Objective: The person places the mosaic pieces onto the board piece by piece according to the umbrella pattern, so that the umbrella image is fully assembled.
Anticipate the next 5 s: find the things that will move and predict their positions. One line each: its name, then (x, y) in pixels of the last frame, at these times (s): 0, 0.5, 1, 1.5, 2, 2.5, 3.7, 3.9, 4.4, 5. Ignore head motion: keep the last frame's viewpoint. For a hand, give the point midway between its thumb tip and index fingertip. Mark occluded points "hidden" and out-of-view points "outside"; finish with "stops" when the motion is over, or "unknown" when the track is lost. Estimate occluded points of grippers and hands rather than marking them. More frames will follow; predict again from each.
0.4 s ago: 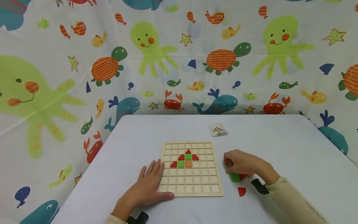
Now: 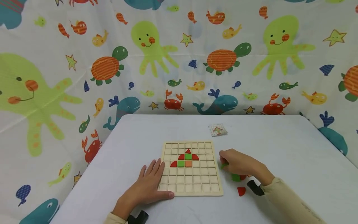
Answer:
red quarter-circle tile: (230, 157) (230, 157) (230, 157) (230, 157) (230, 157) (226, 155) (202, 163) stops
green square tile: (224, 166) (202, 160) (195, 162) stops
right hand: (218, 167) (199, 161) (192, 162) (195, 162) (225, 153) (222, 157) (198, 163) (199, 163) (213, 160) (235, 176)

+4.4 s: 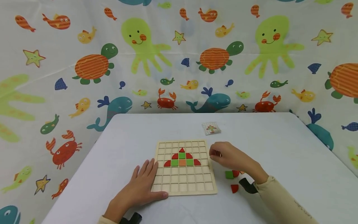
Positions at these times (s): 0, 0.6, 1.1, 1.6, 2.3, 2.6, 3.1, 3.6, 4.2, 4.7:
green square tile: (229, 175) (229, 175) (229, 175) (229, 175) (198, 169) (187, 170) (183, 171) stops
right hand: (208, 159) (229, 174) (231, 178) (226, 179) (197, 172) (186, 173) (181, 174) (187, 170) (189, 176) (196, 172)

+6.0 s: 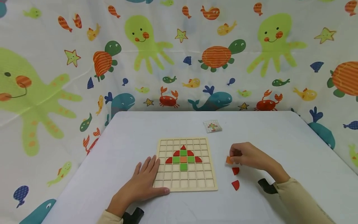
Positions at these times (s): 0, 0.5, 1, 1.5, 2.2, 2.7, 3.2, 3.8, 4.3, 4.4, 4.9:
orange square tile: (230, 160) (208, 162) (191, 168) (185, 173) stops
red quarter-circle tile: (235, 170) (235, 170) (235, 170) (235, 170) (235, 171) (234, 171) (229, 169) (198, 171) (183, 182) stops
right hand: (227, 161) (206, 163) (189, 168) (181, 173) (198, 165) (229, 169) (225, 170) (196, 171) (179, 180) (178, 181) (186, 176)

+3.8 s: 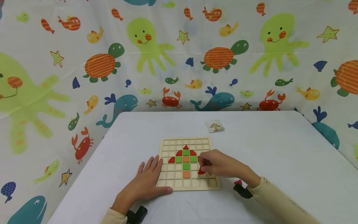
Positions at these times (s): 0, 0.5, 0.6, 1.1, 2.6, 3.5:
red quarter-circle tile: (201, 171) (187, 183) stops
red quarter-circle tile: (238, 182) hidden hidden hidden (231, 184) hidden
right hand: (199, 171) (183, 181) (182, 181) (189, 177) (228, 187) unknown

